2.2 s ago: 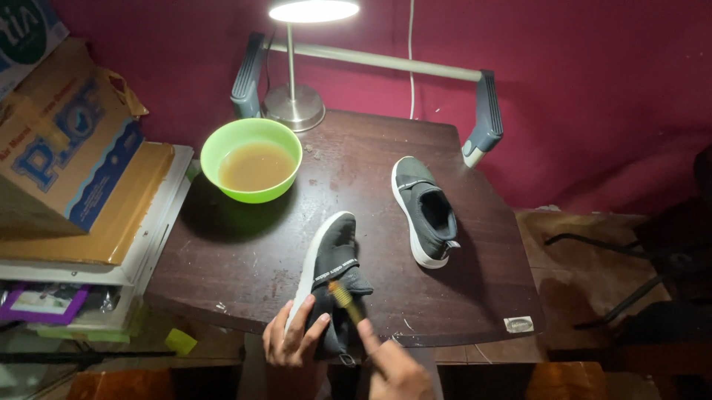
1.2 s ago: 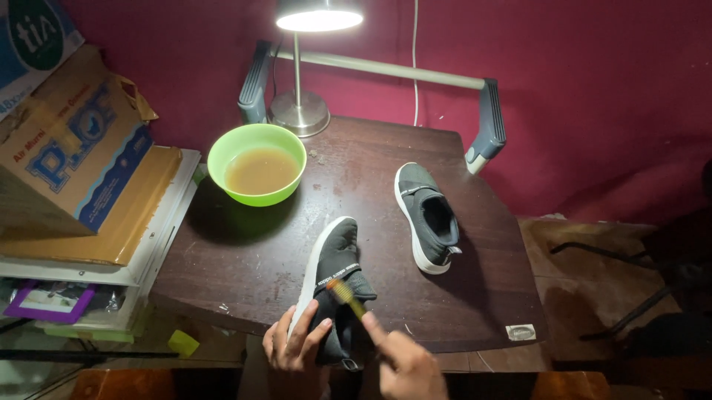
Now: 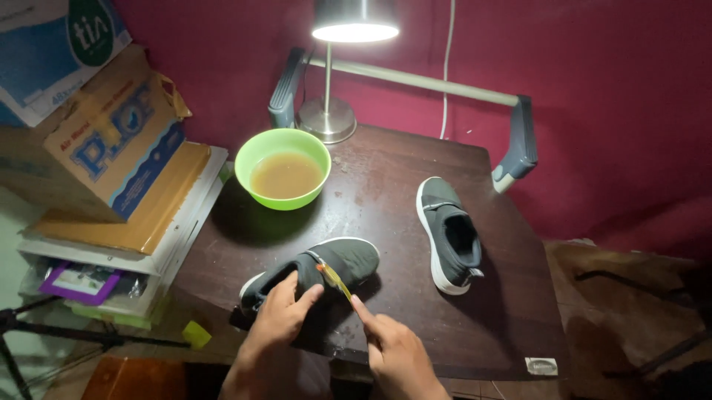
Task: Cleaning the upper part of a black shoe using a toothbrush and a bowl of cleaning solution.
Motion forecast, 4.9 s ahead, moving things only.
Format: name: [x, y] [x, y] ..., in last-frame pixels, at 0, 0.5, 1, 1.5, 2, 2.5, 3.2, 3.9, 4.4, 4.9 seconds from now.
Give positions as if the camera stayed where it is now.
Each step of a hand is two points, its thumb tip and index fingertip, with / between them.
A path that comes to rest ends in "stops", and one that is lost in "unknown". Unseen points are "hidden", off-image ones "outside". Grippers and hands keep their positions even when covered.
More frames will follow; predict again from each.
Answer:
black slip-on shoe with white sole: [314, 272] [317, 283] [317, 293] [310, 287] [320, 280] [320, 278] [321, 275] [319, 273] stops
yellow toothbrush with orange tip: [339, 284] [331, 286] [323, 285] [338, 301] [335, 305] [346, 292] [328, 312] [356, 286] [328, 302] [335, 280]
left hand: [319, 287]/[319, 280] [318, 302]/[323, 311] [326, 324]/[320, 335] [309, 372]/[285, 301] [283, 266]/[282, 301] [269, 256]/[308, 293] [262, 250]/[331, 269] [256, 238]/[329, 258] [255, 233]/[321, 264] [257, 233]/[325, 258]
right hand: [379, 344]/[351, 298] [369, 355]/[343, 297] [358, 344]/[334, 294] [359, 350]/[353, 310] [354, 352]/[349, 313] [373, 341]/[357, 305] [368, 366]/[342, 327] [387, 341]/[365, 297] [361, 359]/[341, 315] [361, 333]/[344, 289]

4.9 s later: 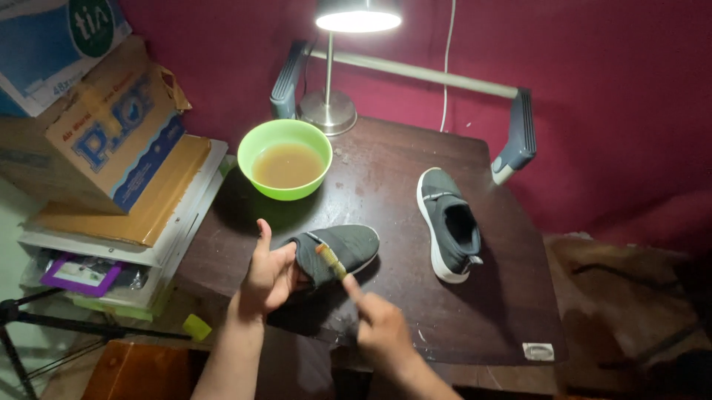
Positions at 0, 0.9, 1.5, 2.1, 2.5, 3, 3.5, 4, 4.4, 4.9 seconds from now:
black slip-on shoe with white sole: [318, 257] [317, 260] [317, 255] [297, 266] [303, 271] [317, 271] [311, 273] [329, 270] stops
yellow toothbrush with orange tip: [337, 268] [414, 253] [305, 170] [306, 157] [313, 159] [310, 144] [321, 141] [338, 270] [335, 303] [338, 303]
left hand: [260, 222]/[327, 247] [317, 241]/[311, 274] [318, 275]/[303, 276] [267, 232]/[286, 246] [264, 235]/[285, 271] [267, 246]/[311, 251] [267, 249]/[319, 265] [275, 260]/[337, 267] [275, 257]/[320, 256] [274, 250]/[344, 256]
right hand: [362, 319]/[345, 277] [424, 290]/[421, 260] [329, 176]/[323, 177] [330, 169]/[322, 159] [337, 180]/[322, 163] [338, 171]/[320, 151] [338, 164]/[330, 144] [370, 298]/[354, 278] [376, 336]/[354, 308] [372, 354]/[357, 308]

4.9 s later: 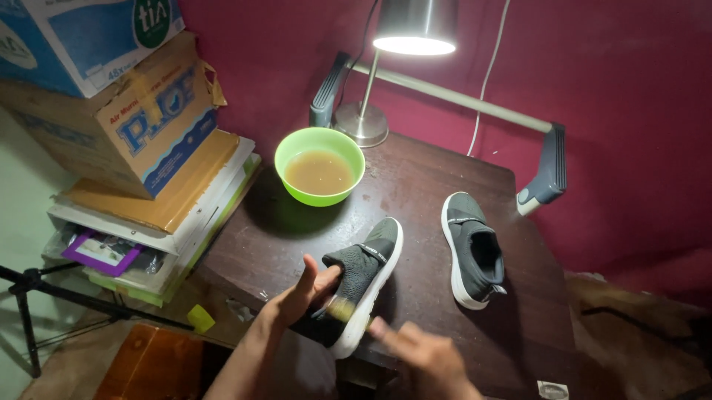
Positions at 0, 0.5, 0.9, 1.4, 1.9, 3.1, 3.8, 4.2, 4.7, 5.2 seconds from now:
black slip-on shoe with white sole: [356, 287] [354, 285] [355, 287] [366, 289] [371, 290] [372, 289] [365, 281] [359, 293] [360, 297] [365, 300]
yellow toothbrush with orange tip: [356, 316] [343, 347] [385, 281] [372, 293] [396, 279] [395, 324] [422, 285] [375, 305] [369, 316] [348, 354]
left hand: [305, 256]/[367, 269] [301, 252]/[367, 265] [307, 251]/[368, 265] [314, 265]/[364, 269] [340, 323]/[369, 319] [409, 385]/[378, 328] [375, 346]/[359, 323] [301, 267]/[362, 273] [300, 268]/[365, 277] [305, 266]/[373, 287]
right hand: [385, 372]/[376, 323] [387, 365]/[365, 349] [423, 310]/[403, 287] [394, 325]/[381, 298] [410, 320]/[411, 292] [423, 362]/[411, 330] [444, 327]/[435, 297] [400, 353]/[388, 314] [414, 342]/[388, 324] [389, 384]/[366, 360]

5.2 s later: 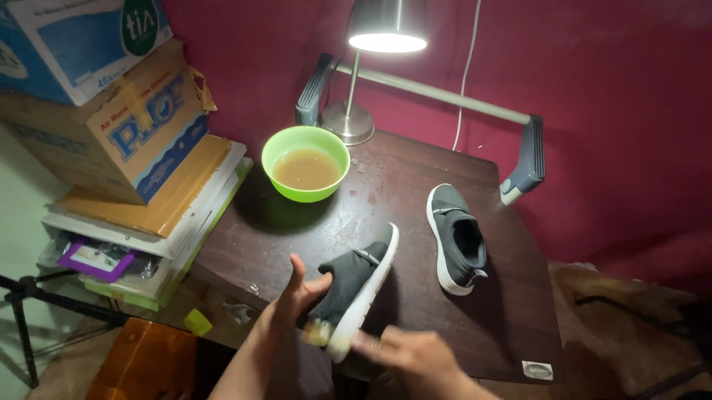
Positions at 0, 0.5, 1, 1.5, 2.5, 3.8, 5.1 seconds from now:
black slip-on shoe with white sole: [352, 287] [359, 292] [351, 289] [350, 293] [299, 298] [312, 332] [325, 318]
yellow toothbrush with orange tip: [336, 338] [352, 325] [377, 298] [435, 282] [329, 172] [340, 149] [361, 308]
left hand: [292, 256]/[360, 275] [305, 261]/[365, 289] [295, 251]/[362, 275] [332, 360]/[337, 309] [314, 330]/[306, 296] [286, 293]/[309, 331] [305, 272]/[353, 307]
right hand: [376, 365]/[354, 342] [390, 363]/[368, 324] [422, 327]/[396, 304] [424, 317]/[436, 286] [348, 173]/[344, 176] [364, 186]/[351, 156] [406, 344]/[378, 309]

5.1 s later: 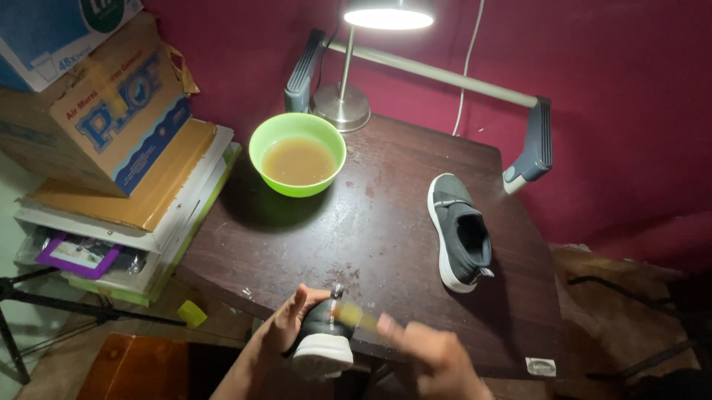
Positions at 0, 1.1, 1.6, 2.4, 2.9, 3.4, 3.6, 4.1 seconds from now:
black slip-on shoe with white sole: [325, 336] [343, 357] [337, 361] [323, 351] [327, 349] [328, 363] [336, 377] [340, 348]
yellow toothbrush with orange tip: [363, 319] [360, 354] [373, 331] [360, 362] [369, 323] [379, 338] [406, 284] [434, 304]
left hand: [302, 288]/[354, 320] [318, 304]/[335, 350] [308, 304]/[355, 349] [283, 304]/[324, 321] [287, 301]/[338, 317] [290, 314]/[343, 328] outside/[308, 332] [392, 391]/[346, 351]
right hand: [412, 356]/[382, 321] [435, 363]/[382, 348] [415, 382]/[394, 331] [385, 377]/[370, 357] [413, 347]/[390, 324] [430, 353]/[403, 335] [466, 339]/[424, 287] [451, 355]/[445, 315]

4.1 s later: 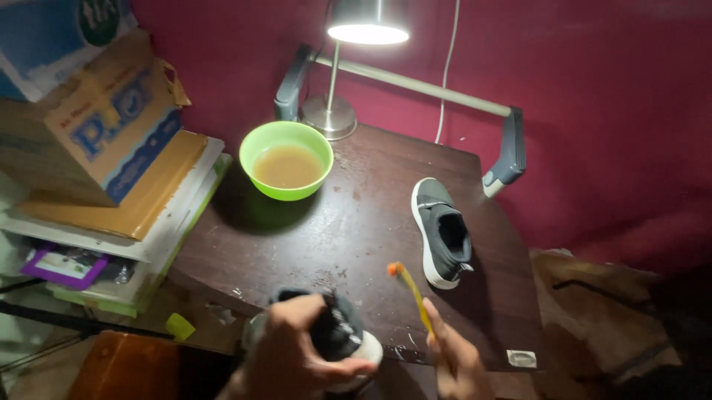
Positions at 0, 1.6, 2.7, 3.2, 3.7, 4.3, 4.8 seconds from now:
black slip-on shoe with white sole: [325, 331] [314, 308] [325, 302] [323, 292] [308, 255] [238, 271] [257, 274]
yellow toothbrush with orange tip: [415, 293] [392, 341] [391, 320] [410, 320] [348, 175] [306, 167] [315, 162]
left hand: [373, 368]/[331, 334] [385, 370]/[350, 317] [387, 351]/[360, 306] [392, 334]/[347, 302] [308, 234]/[290, 216] [230, 269]/[221, 256] [248, 276]/[241, 265]
right hand: [432, 341]/[425, 303] [406, 386]/[403, 352] [430, 381]/[408, 338] [441, 369]/[422, 342] [370, 206]/[353, 179] [333, 173]/[328, 175] [350, 194]/[328, 166]

